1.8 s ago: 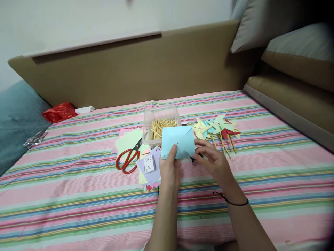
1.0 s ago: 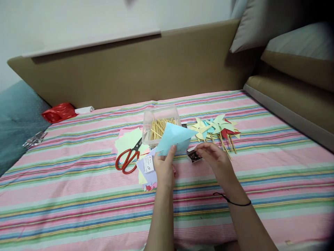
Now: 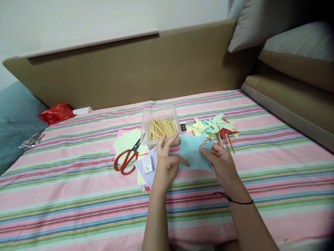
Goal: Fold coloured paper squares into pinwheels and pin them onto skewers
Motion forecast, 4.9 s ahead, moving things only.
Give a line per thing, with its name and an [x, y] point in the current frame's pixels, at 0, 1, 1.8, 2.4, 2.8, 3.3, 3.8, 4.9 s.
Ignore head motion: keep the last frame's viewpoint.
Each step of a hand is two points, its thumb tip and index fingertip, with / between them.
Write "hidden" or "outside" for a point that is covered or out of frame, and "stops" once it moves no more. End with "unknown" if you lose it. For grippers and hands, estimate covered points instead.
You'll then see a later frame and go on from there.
light blue paper pinwheel square: [195, 152] [188, 155] [187, 153] [186, 153] [186, 153] [185, 153] [186, 154] [186, 164]
left hand: [172, 161]/[190, 165] [189, 153]/[175, 142] [185, 152]/[181, 147] [185, 151]/[179, 147] [186, 151]/[180, 146] [185, 151]/[178, 147] [187, 154]/[181, 149] [179, 149]/[174, 147]
right hand: [201, 148]/[200, 147] [194, 151]/[192, 150] [198, 150]/[195, 147] [196, 152]/[193, 150] [194, 153]/[192, 151] [192, 152]/[196, 145] [191, 152]/[198, 140] [189, 159]/[193, 145]

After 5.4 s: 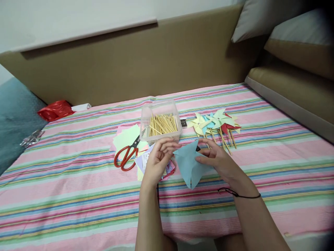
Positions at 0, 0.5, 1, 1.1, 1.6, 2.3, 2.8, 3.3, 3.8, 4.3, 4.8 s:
light blue paper pinwheel square: [192, 162] [190, 166] [190, 167] [190, 167] [189, 166] [188, 165] [188, 165] [188, 165] [193, 147] [187, 150] [187, 150]
left hand: [174, 150]/[173, 141] [182, 157]/[179, 144] [188, 164]/[181, 147] [189, 164]/[182, 148] [193, 164]/[185, 151] [190, 160]/[181, 146] [190, 159]/[180, 144] [190, 157]/[177, 143] [195, 149]/[181, 140] [189, 147]/[172, 140] [187, 148]/[172, 140]
right hand: [196, 156]/[196, 141] [194, 161]/[192, 144] [192, 163]/[190, 146] [191, 163]/[189, 146] [191, 162]/[189, 146] [190, 162]/[189, 145] [189, 160]/[190, 144] [188, 162]/[188, 145] [195, 146]/[203, 138] [189, 149]/[195, 142] [190, 148]/[196, 141]

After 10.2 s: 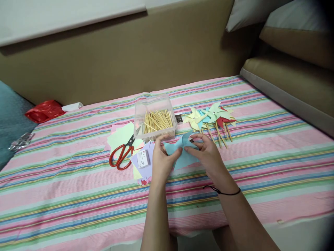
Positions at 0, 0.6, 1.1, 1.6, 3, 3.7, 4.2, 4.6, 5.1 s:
light blue paper pinwheel square: [183, 148] [183, 150] [183, 150] [190, 145] [186, 147] stops
left hand: [184, 147]/[171, 137] [184, 150]/[170, 139] [183, 147]/[170, 138] [177, 152]/[177, 139] [185, 148]/[182, 147] stops
right hand: [184, 146]/[191, 138] [184, 149]/[189, 138] [185, 148]/[191, 138] [193, 141]/[197, 138] [186, 145]/[193, 137] stops

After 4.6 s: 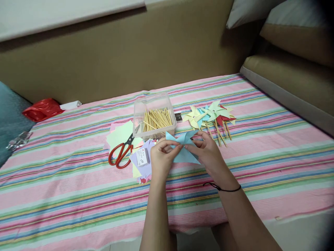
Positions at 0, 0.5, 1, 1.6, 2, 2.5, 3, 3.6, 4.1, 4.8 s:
light blue paper pinwheel square: [184, 146] [184, 146] [182, 145] [184, 146] [183, 148] [166, 139] [162, 138] [170, 141] [176, 140] [179, 140]
left hand: [184, 146]/[180, 146] [184, 145]/[179, 145] [181, 144]/[177, 144] [182, 145]/[161, 140] [183, 146]/[165, 141] [165, 138]/[148, 140] [160, 137]/[146, 142] [170, 139]/[153, 144] [175, 140]/[158, 142] [179, 141]/[162, 142]
right hand: [184, 143]/[191, 135] [183, 143]/[191, 134] [185, 142]/[191, 135] [184, 143]/[192, 134] [183, 146]/[190, 136] [201, 133]/[199, 126] [188, 139]/[186, 135] [181, 144]/[182, 143] [182, 144]/[182, 142] [182, 142]/[183, 145]

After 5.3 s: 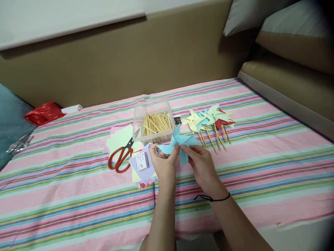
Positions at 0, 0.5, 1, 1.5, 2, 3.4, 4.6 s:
light blue paper pinwheel square: [179, 144] [181, 144] [181, 143] [178, 151] [183, 156] [183, 154] [156, 146]
left hand: [180, 145]/[162, 145] [181, 145]/[162, 146] [181, 145]/[163, 145] [179, 148]/[161, 146] [185, 156]/[168, 149] [184, 154]/[169, 144] [156, 147]/[145, 145]
right hand: [182, 146]/[184, 151] [183, 145]/[185, 147] [184, 145]/[186, 147] [189, 145]/[194, 133] [185, 155]/[189, 136] [184, 152]/[192, 137] [193, 147]/[190, 149]

